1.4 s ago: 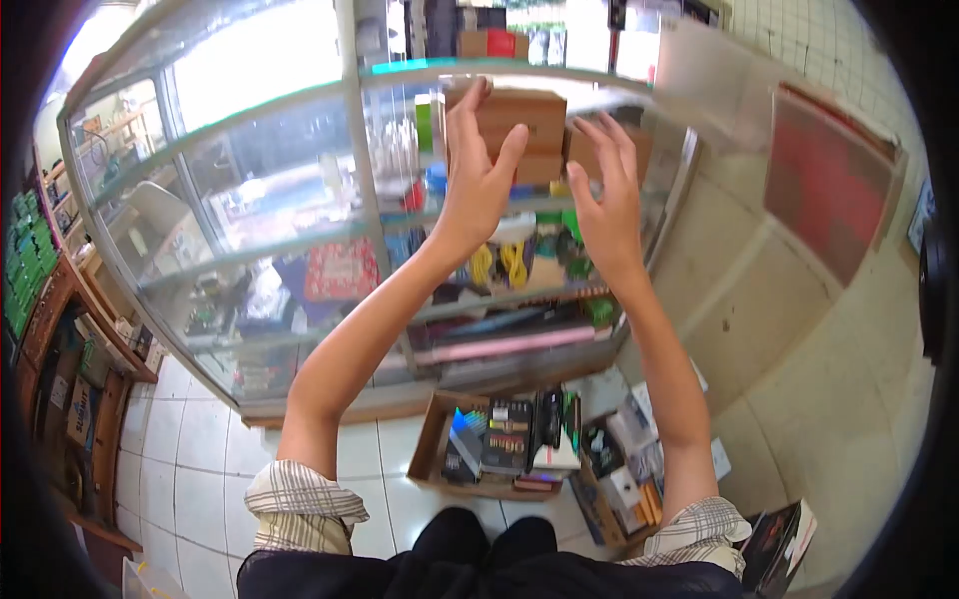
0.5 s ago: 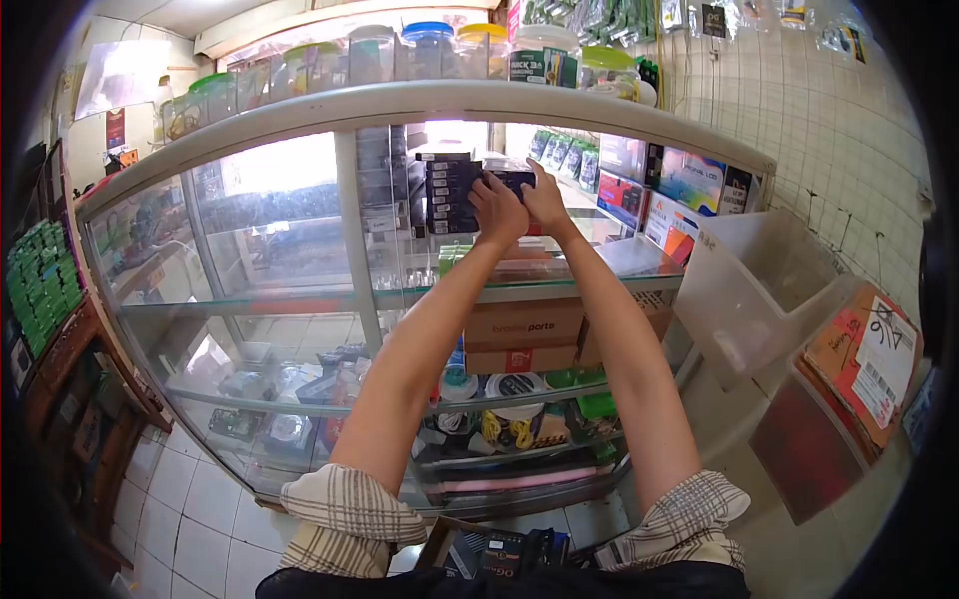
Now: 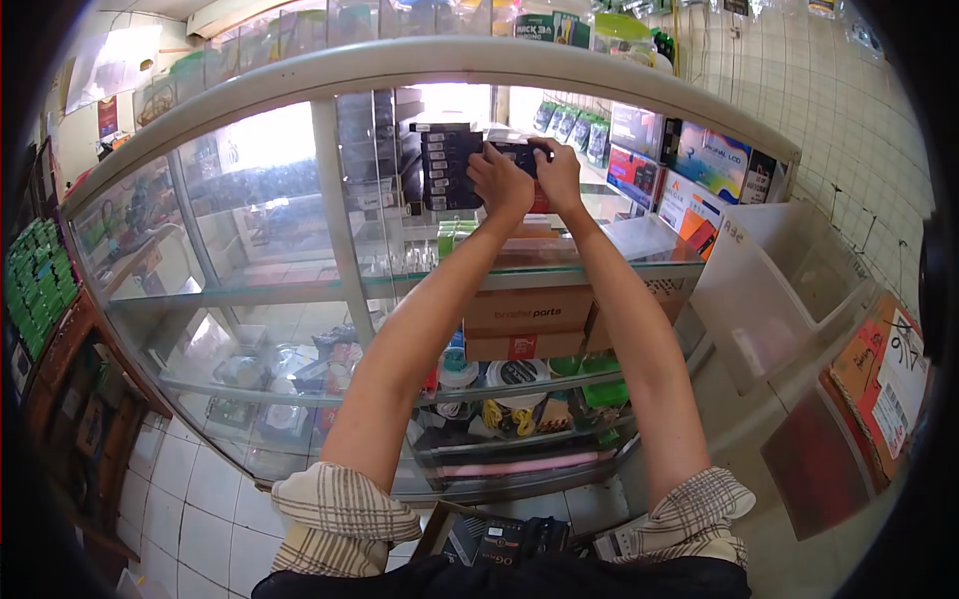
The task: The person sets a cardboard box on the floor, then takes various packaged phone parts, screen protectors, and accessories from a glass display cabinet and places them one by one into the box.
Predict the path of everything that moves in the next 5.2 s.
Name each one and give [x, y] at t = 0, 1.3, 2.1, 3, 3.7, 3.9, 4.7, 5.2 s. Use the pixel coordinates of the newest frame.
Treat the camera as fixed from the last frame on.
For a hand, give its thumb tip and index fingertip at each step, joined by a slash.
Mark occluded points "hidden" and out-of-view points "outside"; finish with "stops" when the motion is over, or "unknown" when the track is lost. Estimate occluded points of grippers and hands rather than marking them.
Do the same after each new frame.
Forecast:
stack of blue battery packs: [515, 156] [577, 175] [489, 518] [470, 541] [472, 534] [462, 540] stops
left hand: [509, 164]/[486, 148] [547, 161]/[516, 154] [466, 555]/[452, 521] [456, 537]/[450, 517] [453, 541]/[443, 517] [461, 551]/[454, 517] [517, 187]/[492, 155] [515, 181]/[496, 170]
right hand: [534, 151]/[533, 142] [615, 194]/[618, 175] [482, 580]/[503, 559] [448, 560]/[470, 546] [449, 566]/[460, 543] [480, 560]/[487, 535] [554, 179]/[562, 162] [522, 160]/[530, 150]

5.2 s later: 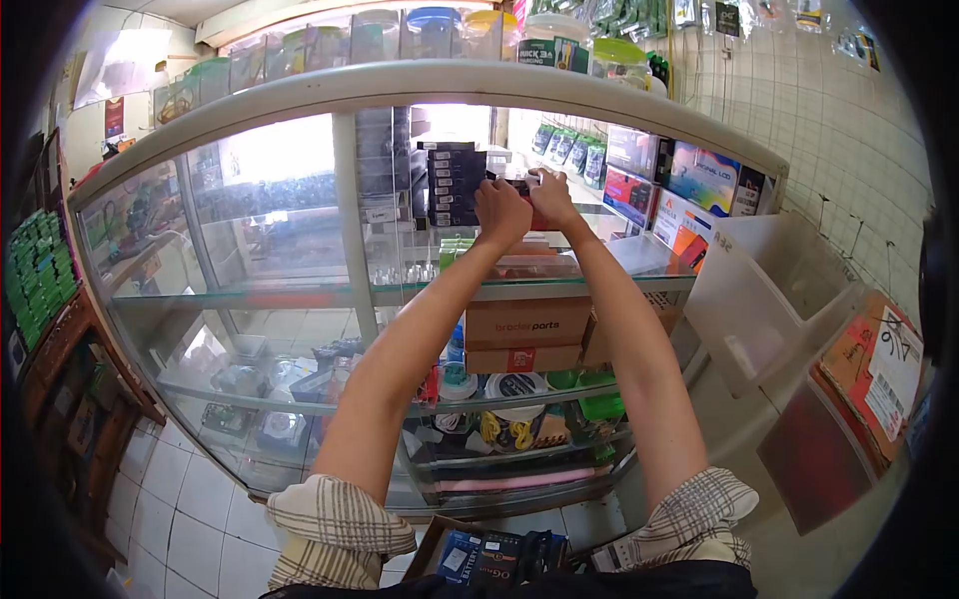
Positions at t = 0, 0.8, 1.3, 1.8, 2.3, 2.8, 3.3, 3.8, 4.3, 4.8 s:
stack of blue battery packs: [517, 189] [535, 192] [532, 200] [550, 168] [592, 376] [466, 569] [452, 561] [455, 554] [460, 550] [457, 558]
left hand: [516, 199]/[498, 188] [531, 187]/[499, 182] [523, 183]/[491, 186] [545, 178]/[515, 162] [564, 431]/[540, 379] [447, 577]/[444, 554] [434, 568]/[430, 555] [440, 559]/[439, 544] [452, 570]/[438, 552] [461, 545]/[449, 508]
right hand: [522, 180]/[530, 170] [531, 184]/[552, 180] [536, 175]/[552, 176] [573, 178]/[589, 179] [622, 416]/[634, 402] [475, 595]/[479, 590] [445, 591]/[448, 580] [442, 587]/[452, 567] [445, 588]/[453, 569] [467, 567]/[479, 533]

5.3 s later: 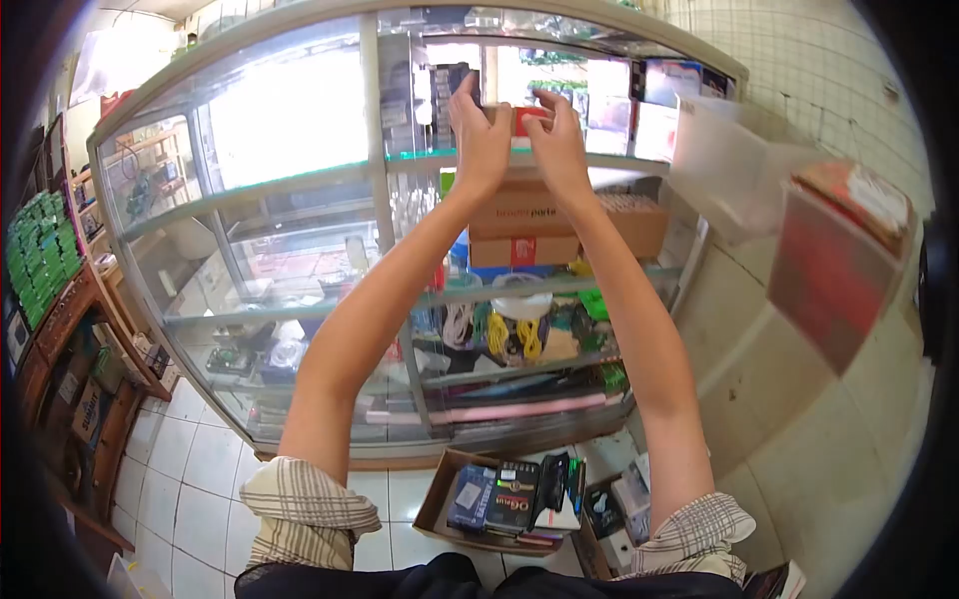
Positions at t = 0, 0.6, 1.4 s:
left hand: [506, 105]/[467, 76] [449, 73]/[423, 78] [449, 63]/[430, 71]
right hand: [525, 116]/[538, 91] [470, 77]/[472, 56] [481, 64]/[482, 61]

